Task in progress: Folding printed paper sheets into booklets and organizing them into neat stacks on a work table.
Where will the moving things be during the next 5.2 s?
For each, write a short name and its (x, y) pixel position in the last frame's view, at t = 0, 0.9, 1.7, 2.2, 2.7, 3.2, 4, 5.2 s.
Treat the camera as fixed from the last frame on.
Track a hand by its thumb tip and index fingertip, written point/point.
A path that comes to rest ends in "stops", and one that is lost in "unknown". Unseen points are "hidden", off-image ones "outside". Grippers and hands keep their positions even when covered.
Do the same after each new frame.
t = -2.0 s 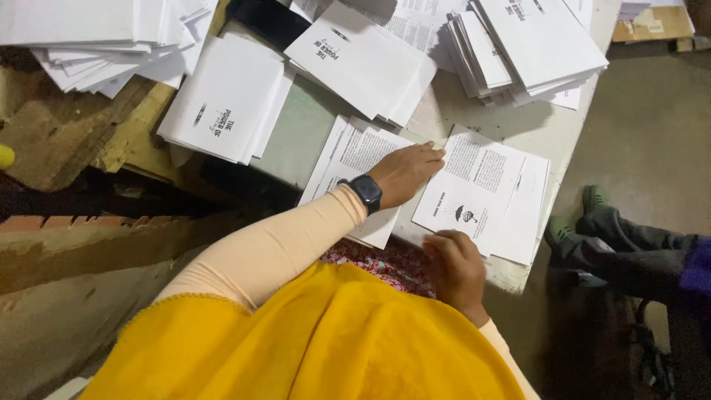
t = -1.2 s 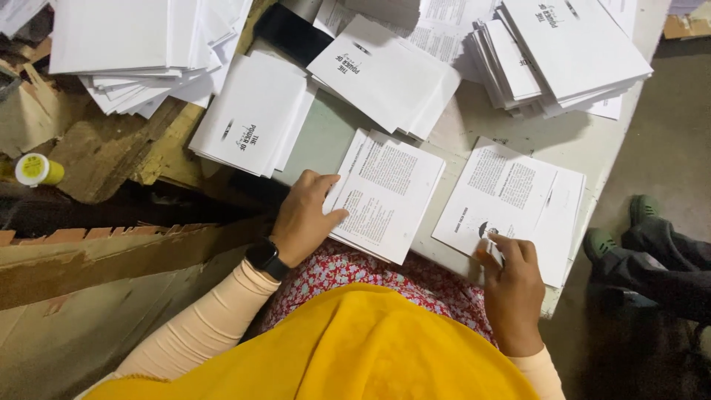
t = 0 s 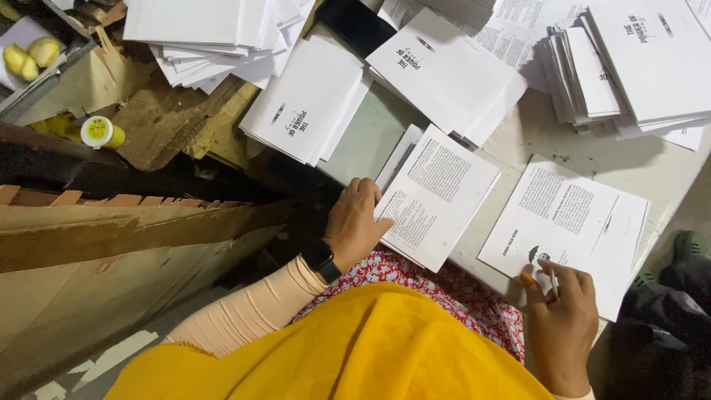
small flat folding tool: (552, 283) (539, 279) (541, 278) (604, 287) (603, 298) (635, 319) (691, 356) (564, 318)
folded sheet with umbrella picture: (548, 222) (548, 222) (548, 222) (548, 222) (548, 222) (566, 238) (566, 239) hidden
folded title sheet printed 'The Power of': (619, 247) (619, 247) (619, 247) (619, 247) (619, 247) (618, 260) (655, 273) (590, 256)
left hand: (393, 224)/(375, 204) (390, 219)/(387, 215) (381, 218)/(380, 200) (388, 220)/(380, 205) (400, 223)/(391, 191) (523, 266)/(544, 220) (519, 262)/(555, 225) (559, 284)/(548, 257)
right hand: (527, 277)/(541, 263) (523, 275)/(524, 258) (529, 276)/(526, 260) (578, 281)/(594, 272) (576, 284)/(599, 279) (603, 294)/(622, 299) (651, 325)/(686, 322) (544, 320)/(575, 282)

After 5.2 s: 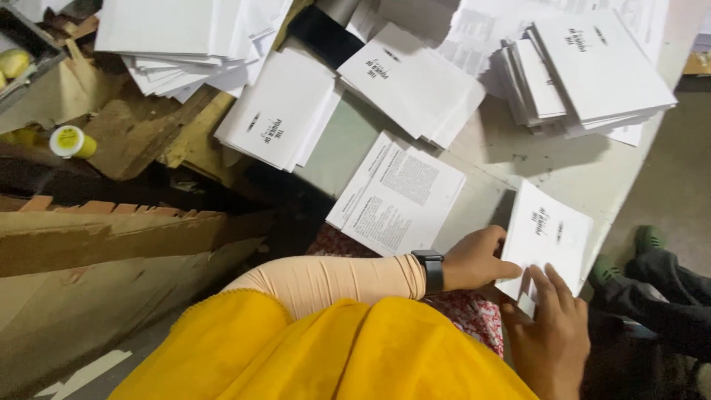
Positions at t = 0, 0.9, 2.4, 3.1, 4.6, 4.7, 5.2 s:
small flat folding tool: (527, 303) (586, 311) (613, 324) hidden hidden hidden hidden
folded text sheet with wallet picture: (404, 200) (414, 208) (562, 242) (570, 238) stops
folded text sheet with lists and small drawing: hidden hidden (392, 197) (360, 183) (446, 185) (478, 196) (498, 216)
left hand: (519, 271)/(510, 247) (382, 230)/(378, 209) (343, 210)/(332, 203) (313, 202)/(310, 185) (385, 211)/(379, 189) (409, 228)/(414, 194) (463, 266)/(463, 233)
right hand: (510, 307)/(534, 269) (541, 284)/(547, 276) (570, 285)/(596, 303) (496, 266)/(520, 248) (459, 238)/(478, 222) (492, 243)/(508, 229) (508, 248)/(516, 233)

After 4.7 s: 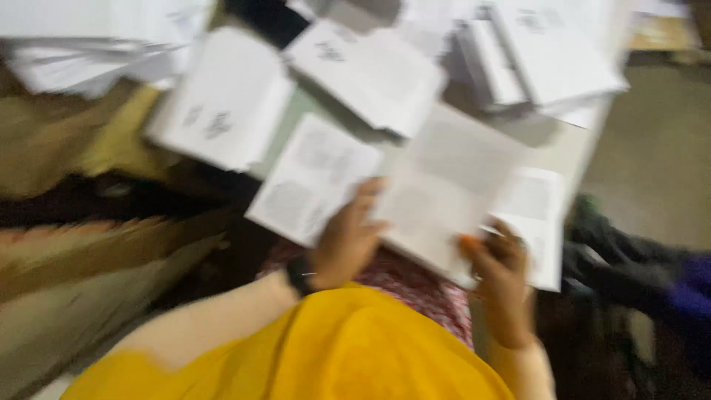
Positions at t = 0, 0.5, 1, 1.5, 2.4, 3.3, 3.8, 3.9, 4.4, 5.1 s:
small flat folding tool: hidden hidden hidden hidden (519, 194) (515, 231) (514, 227) (516, 227) stops
folded text sheet with lists and small drawing: (450, 191) (469, 209) (479, 211) (470, 193) (433, 188) (477, 207) (480, 207) stops
left hand: (381, 227)/(385, 191) (435, 259)/(435, 227) (438, 251)/(430, 231) (411, 230)/(413, 223) (395, 209)/(387, 216) (423, 236)/(450, 224) (417, 242)/(445, 232) (418, 243)/(450, 234) (433, 261)/(458, 256) (429, 258)/(459, 253)
right hand: (464, 238)/(479, 223) (479, 240)/(486, 224) (602, 266)/(596, 238) (490, 262)/(474, 241) (468, 169)/(454, 146) (482, 241)/(507, 227) (482, 247)/(511, 226) (481, 247)/(514, 223) (480, 246)/(511, 225) (480, 246)/(504, 234)

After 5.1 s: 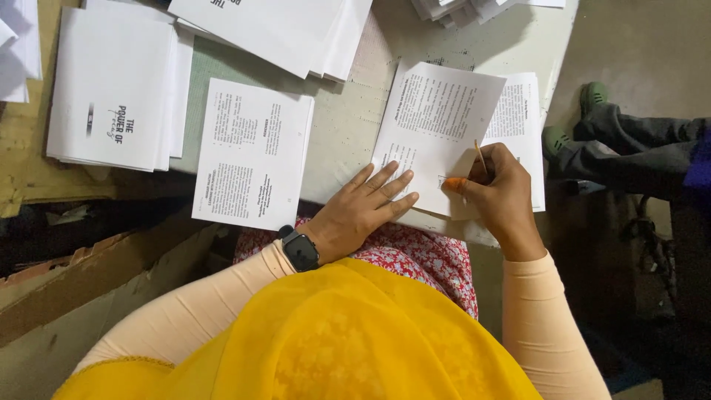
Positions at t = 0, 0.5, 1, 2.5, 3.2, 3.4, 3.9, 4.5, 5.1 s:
small flat folding tool: (480, 157) (480, 160) (479, 156) (477, 156) (394, 194) (382, 189) (387, 106) (384, 173) (383, 184)
folded text sheet with lists and small drawing: (437, 139) (434, 140) (433, 138) (430, 137) (414, 136) (411, 133) (405, 151) (407, 142) (414, 142)
left hand: (390, 212)/(419, 198) (391, 211)/(418, 197) (392, 216)/(416, 200) (401, 221)/(422, 206) (397, 223)/(400, 220) (390, 213)/(386, 221) (401, 228)/(407, 212) (399, 231)/(409, 225) (403, 219)/(408, 218)
right hand: (442, 183)/(466, 163) (444, 179)/(469, 165) (440, 177)/(467, 163) (441, 179)/(466, 163) (403, 204)/(373, 166) (399, 182)/(365, 163) (406, 96)/(375, 83) (407, 180)/(367, 152) (360, 206)/(337, 192)

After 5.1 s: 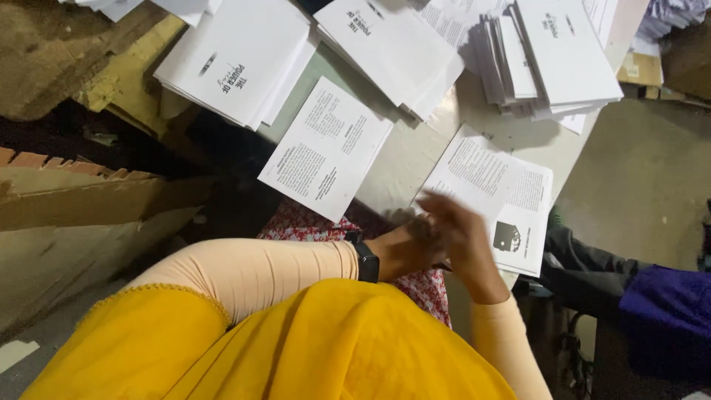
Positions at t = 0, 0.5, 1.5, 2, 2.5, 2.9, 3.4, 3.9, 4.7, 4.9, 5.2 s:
small flat folding tool: (440, 207) (437, 214) (424, 201) (454, 133) (477, 116) (442, 172) (462, 136) (501, 147) (579, 279) (579, 283) (574, 290)
folded text sheet with wallet picture: (520, 219) (520, 219) (520, 219) (520, 219) (520, 219) (520, 219) (520, 219) (520, 219) (533, 226) (534, 229) (535, 234)
folded text sheet with lists and small drawing: (467, 187) (467, 187) (474, 177) (457, 192) (458, 189) (471, 179) (460, 194) (475, 185) (487, 200) stops
left hand: (435, 246)/(437, 247) (438, 251)/(440, 248) (435, 241)/(433, 241) (442, 236)/(443, 227) (444, 242)/(441, 232) (442, 243)/(434, 238) (449, 238)/(443, 230) (426, 230)/(436, 231) (440, 218)/(458, 173) (439, 219)/(454, 171) (451, 224)/(452, 196)
right hand: (437, 212)/(416, 196) (441, 215)/(443, 199) (426, 204)/(434, 201) (462, 134)/(470, 135) (481, 114)/(494, 114) (454, 173)/(457, 167) (466, 142)/(477, 144) (501, 151)/(508, 150) (547, 259)/(550, 267) stops

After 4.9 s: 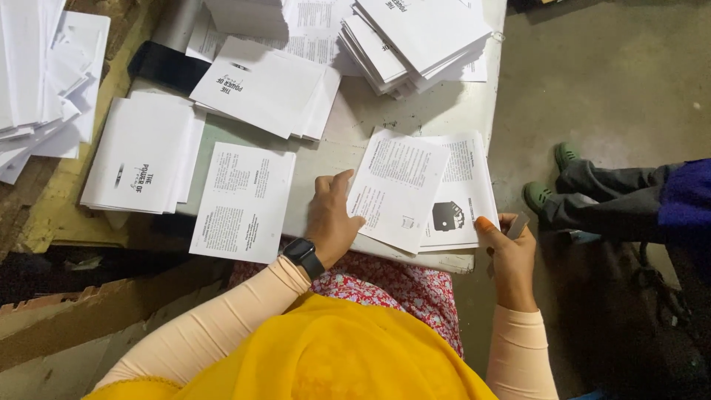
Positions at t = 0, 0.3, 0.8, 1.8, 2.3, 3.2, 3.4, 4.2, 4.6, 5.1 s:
small flat folding tool: (517, 227) (518, 235) (504, 235) hidden hidden (460, 222) (461, 222) (508, 228) (529, 231) (511, 238)
folded text sheet with lists and small drawing: (398, 190) (396, 187) (363, 171) (436, 191) (460, 197) (460, 197) (460, 197) (460, 197) (460, 197) (449, 204)
folded text sheet with bold headings: (242, 202) (242, 202) (242, 202) (250, 199) (252, 194) (229, 185) (236, 190) (251, 196) (267, 191) (326, 175)
left hand: (358, 223)/(349, 175) (368, 223)/(362, 197) (343, 213)/(340, 184) (200, 230)/(185, 218) (199, 236)/(192, 232) (189, 255)/(186, 256) (203, 260)/(197, 259) (175, 220)/(168, 226) (206, 213)/(191, 219) (291, 193)/(279, 204)
right hand: (474, 219)/(486, 224) (478, 221)/(490, 225) (476, 225)/(506, 226) unknown

